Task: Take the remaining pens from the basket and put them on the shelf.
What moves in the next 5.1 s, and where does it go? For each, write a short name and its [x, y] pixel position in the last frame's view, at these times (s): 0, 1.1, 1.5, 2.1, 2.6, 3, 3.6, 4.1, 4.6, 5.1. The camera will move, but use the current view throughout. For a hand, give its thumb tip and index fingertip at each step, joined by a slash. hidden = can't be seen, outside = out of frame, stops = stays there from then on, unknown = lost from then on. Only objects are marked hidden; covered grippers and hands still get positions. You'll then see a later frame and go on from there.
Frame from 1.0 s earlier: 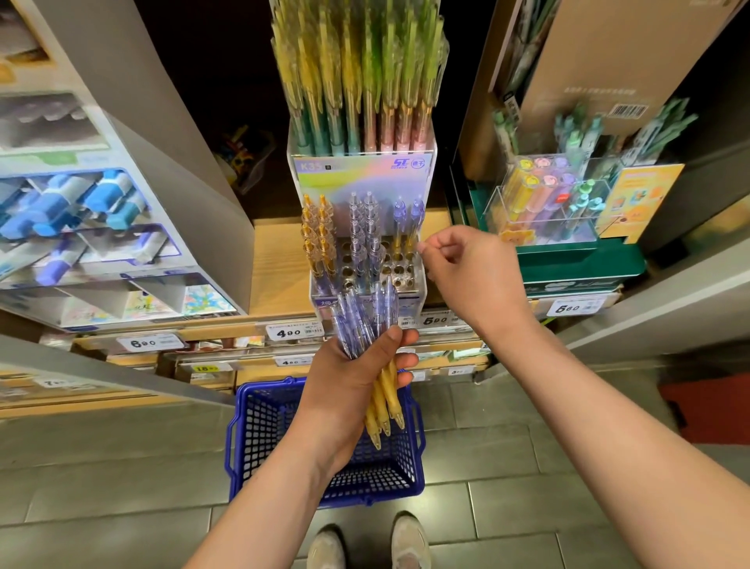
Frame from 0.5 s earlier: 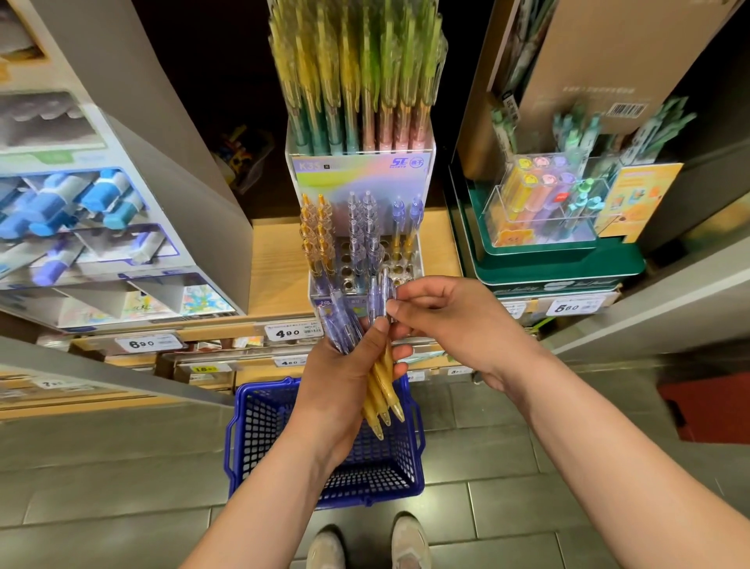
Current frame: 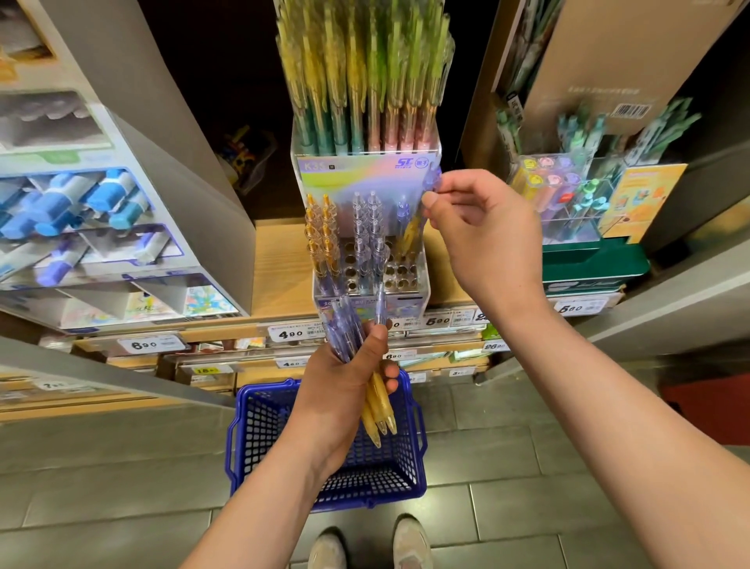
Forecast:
purple and yellow pen: [417, 217] [411, 243] hidden hidden hidden hidden hidden hidden hidden hidden
purple and yellow pen: hidden hidden [392, 329] [433, 214] [416, 247] hidden hidden hidden hidden hidden
purple and yellow pen: hidden hidden hidden hidden hidden [393, 339] [439, 221] [411, 251] hidden hidden
purple and yellow pen: hidden hidden hidden hidden hidden hidden hidden hidden [388, 346] [420, 272]
left hand: [382, 330]/[386, 329] [379, 322]/[385, 324] [379, 323]/[391, 321] [381, 328]/[392, 321] [381, 328]/[390, 317] [385, 320]/[404, 319] [382, 327]/[395, 320] [378, 328]/[386, 326] [381, 315]/[392, 313] [374, 318]/[388, 340]
right hand: [431, 197]/[432, 190] [416, 247]/[414, 246] [396, 300]/[395, 297] [449, 199]/[452, 192] [426, 234]/[426, 234] [402, 293]/[393, 288] [458, 206]/[464, 193] [409, 241]/[413, 233] [399, 277]/[402, 290] [437, 236]/[440, 235]

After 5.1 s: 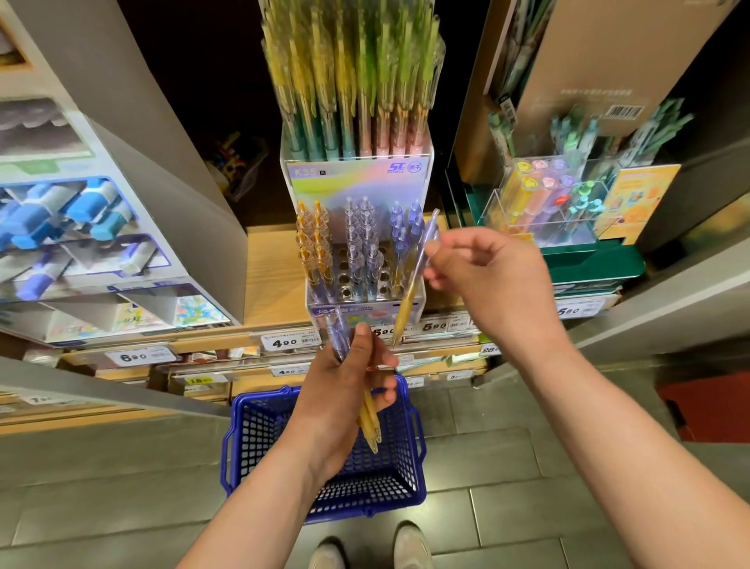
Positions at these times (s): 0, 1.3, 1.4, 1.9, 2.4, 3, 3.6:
bunch of purple and yellow pens: [357, 382] [367, 368] hidden hidden hidden hidden hidden
purple and yellow pen: hidden [387, 332] [401, 303] [412, 258] hidden hidden hidden
purple and yellow pen: hidden hidden [363, 364] [373, 373] [382, 350] [412, 293] [419, 262]
left hand: [369, 326]/[384, 348] [378, 318]/[411, 324] [370, 316]/[401, 321] [373, 342]/[363, 339] [389, 342]/[385, 326] [395, 326]/[396, 324] [385, 317]/[390, 317]
right hand: [432, 241]/[434, 240] [392, 302]/[384, 300] [411, 279]/[410, 273] [419, 240]/[427, 227] [407, 275]/[407, 271] [420, 281]/[416, 277] [419, 258]/[427, 248]

